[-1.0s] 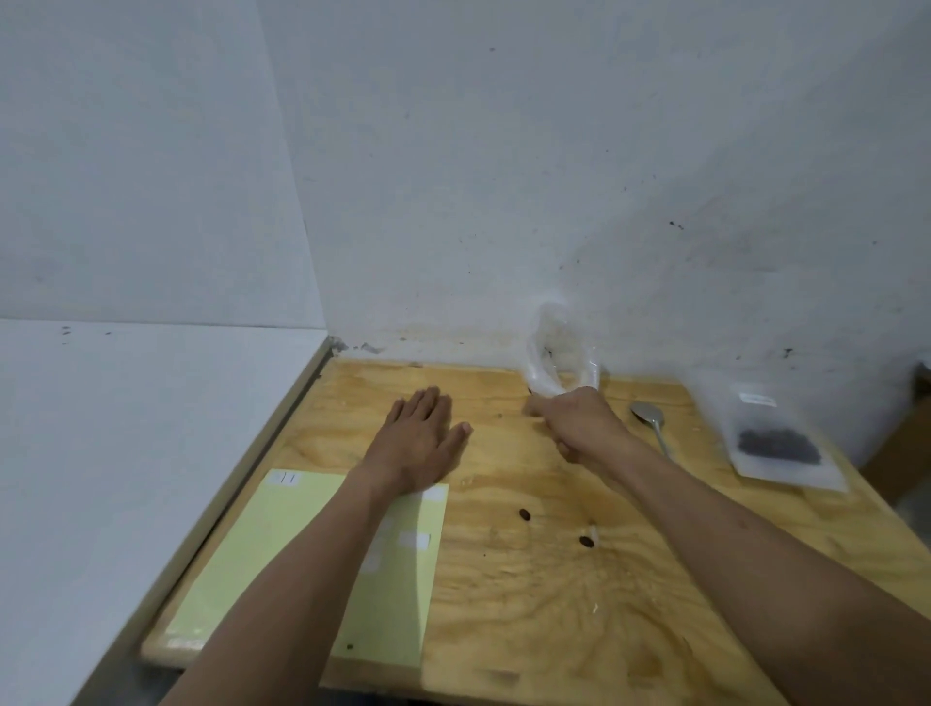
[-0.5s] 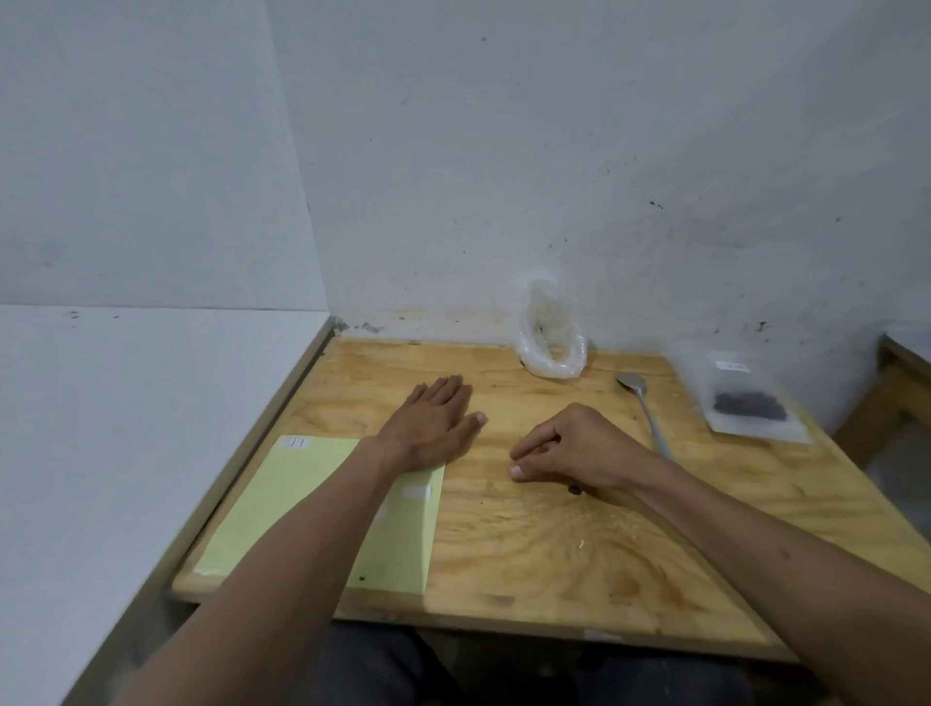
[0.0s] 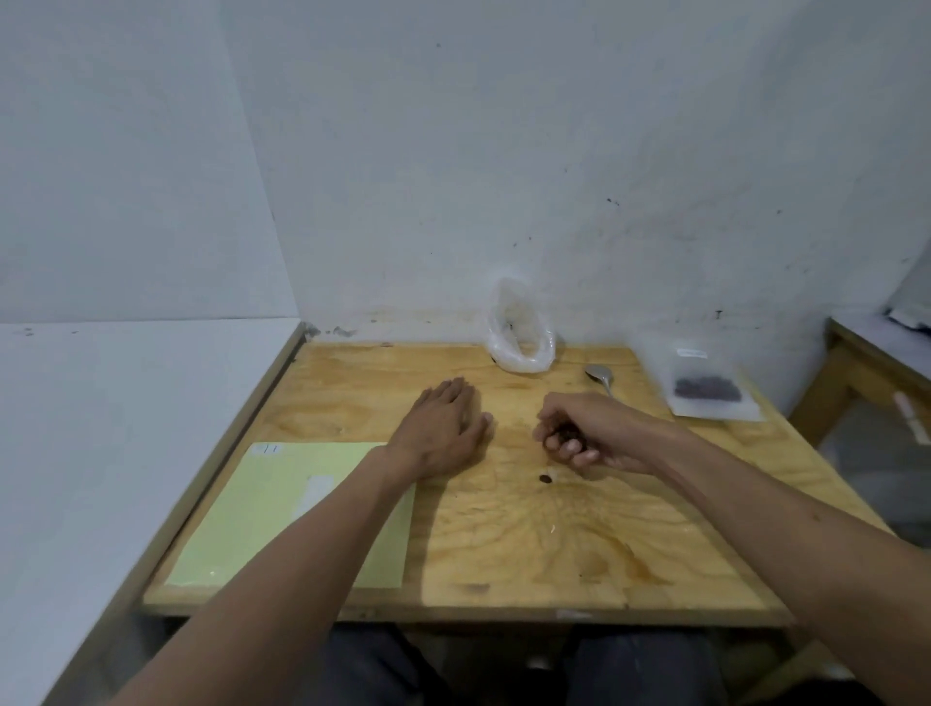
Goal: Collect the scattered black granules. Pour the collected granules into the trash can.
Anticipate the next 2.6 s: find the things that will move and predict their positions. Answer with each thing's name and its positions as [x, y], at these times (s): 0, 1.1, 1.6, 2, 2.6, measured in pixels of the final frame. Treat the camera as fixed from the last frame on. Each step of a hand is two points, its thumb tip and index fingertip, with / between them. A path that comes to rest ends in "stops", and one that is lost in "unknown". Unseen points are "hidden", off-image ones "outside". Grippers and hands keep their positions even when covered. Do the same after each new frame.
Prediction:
clear plastic bag: [519, 328] [519, 328] [552, 327] [807, 368] outside
left hand: [485, 413]/[470, 387] [521, 372]/[472, 332] [540, 335]/[512, 318] [782, 384]/[774, 358] outside
right hand: [538, 423]/[540, 446] [572, 398]/[574, 405] [640, 410]/[646, 417] [856, 504]/[873, 513] outside

